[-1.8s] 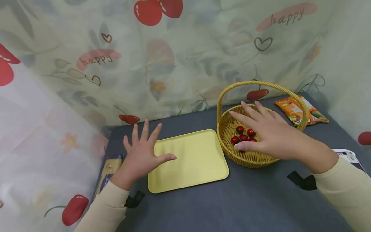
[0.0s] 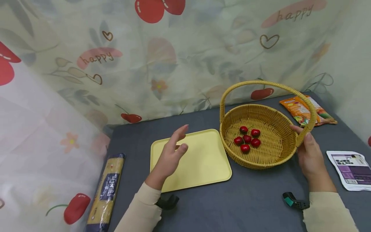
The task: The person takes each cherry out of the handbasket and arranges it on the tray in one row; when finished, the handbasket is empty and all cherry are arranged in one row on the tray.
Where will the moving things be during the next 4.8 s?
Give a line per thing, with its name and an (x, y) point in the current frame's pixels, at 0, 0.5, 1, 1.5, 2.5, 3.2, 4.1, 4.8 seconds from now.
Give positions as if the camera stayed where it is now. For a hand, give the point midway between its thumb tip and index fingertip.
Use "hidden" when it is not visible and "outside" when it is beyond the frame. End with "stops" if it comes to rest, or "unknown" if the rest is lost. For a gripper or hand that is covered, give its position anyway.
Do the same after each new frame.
red cherry: (243, 130) (243, 130) (243, 130) (243, 130) (245, 128) (247, 119) (239, 124) (212, 138)
left hand: (187, 133) (200, 124) (217, 112) (235, 106) (242, 126) (248, 117) (241, 123) (214, 136)
right hand: (294, 126) (282, 133) stops

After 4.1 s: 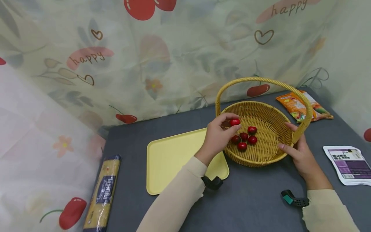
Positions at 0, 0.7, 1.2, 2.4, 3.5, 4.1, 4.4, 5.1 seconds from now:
red cherry: (235, 122) (208, 137) (213, 152) (219, 158) (219, 157) (219, 157) (219, 157) hidden
left hand: (238, 121) (210, 135) (215, 150) (220, 157) (207, 134) (225, 115) (236, 110) (249, 107)

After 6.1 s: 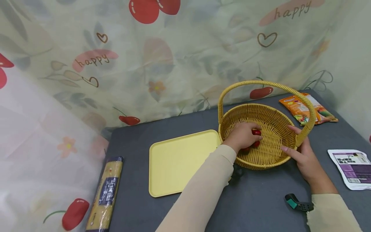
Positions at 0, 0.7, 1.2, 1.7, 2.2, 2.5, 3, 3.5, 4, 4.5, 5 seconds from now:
red cherry: (257, 133) (263, 136) (263, 135) (263, 129) (257, 114) (254, 114) (235, 123) (217, 135) (208, 150) (211, 159) (213, 160)
left hand: (259, 133) (259, 133) (263, 133) (264, 129) (260, 112) (253, 111) (235, 121) (218, 134) (210, 148) (212, 157) (213, 159)

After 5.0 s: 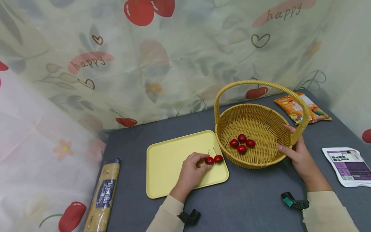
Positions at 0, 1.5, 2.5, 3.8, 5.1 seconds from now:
red cherry: (242, 138) (242, 138) (242, 138) (242, 129) (226, 131)
left hand: (210, 159) (217, 124) (231, 111) (242, 124) (225, 127)

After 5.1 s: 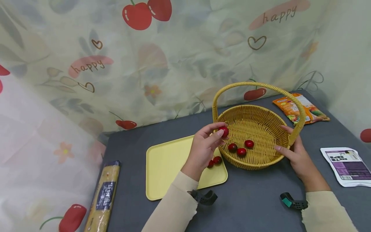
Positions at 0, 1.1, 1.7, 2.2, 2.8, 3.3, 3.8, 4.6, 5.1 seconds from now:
red cherry: (223, 132) (199, 161) (201, 166) stops
red cherry: (232, 148) (232, 148) (232, 148) (232, 148) (232, 148) (232, 148) (232, 148) (239, 133) (243, 123)
left hand: (223, 128) (201, 159) (202, 163) (202, 162) (195, 138) (227, 119) (235, 119) (243, 135) (243, 120)

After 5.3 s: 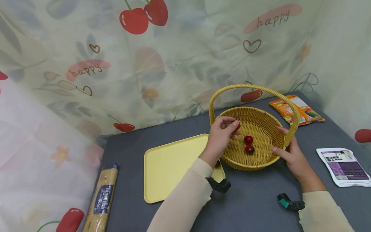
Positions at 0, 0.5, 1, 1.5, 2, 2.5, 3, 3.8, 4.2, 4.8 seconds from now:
red cherry: (237, 126) (212, 137) (188, 151) (185, 164) (188, 168) (189, 169) (189, 169) (188, 168) (188, 168) hidden
left hand: (235, 121) (215, 133) (192, 148) (187, 162) (189, 167) (190, 167) (190, 167) (172, 140) (192, 129) (222, 119)

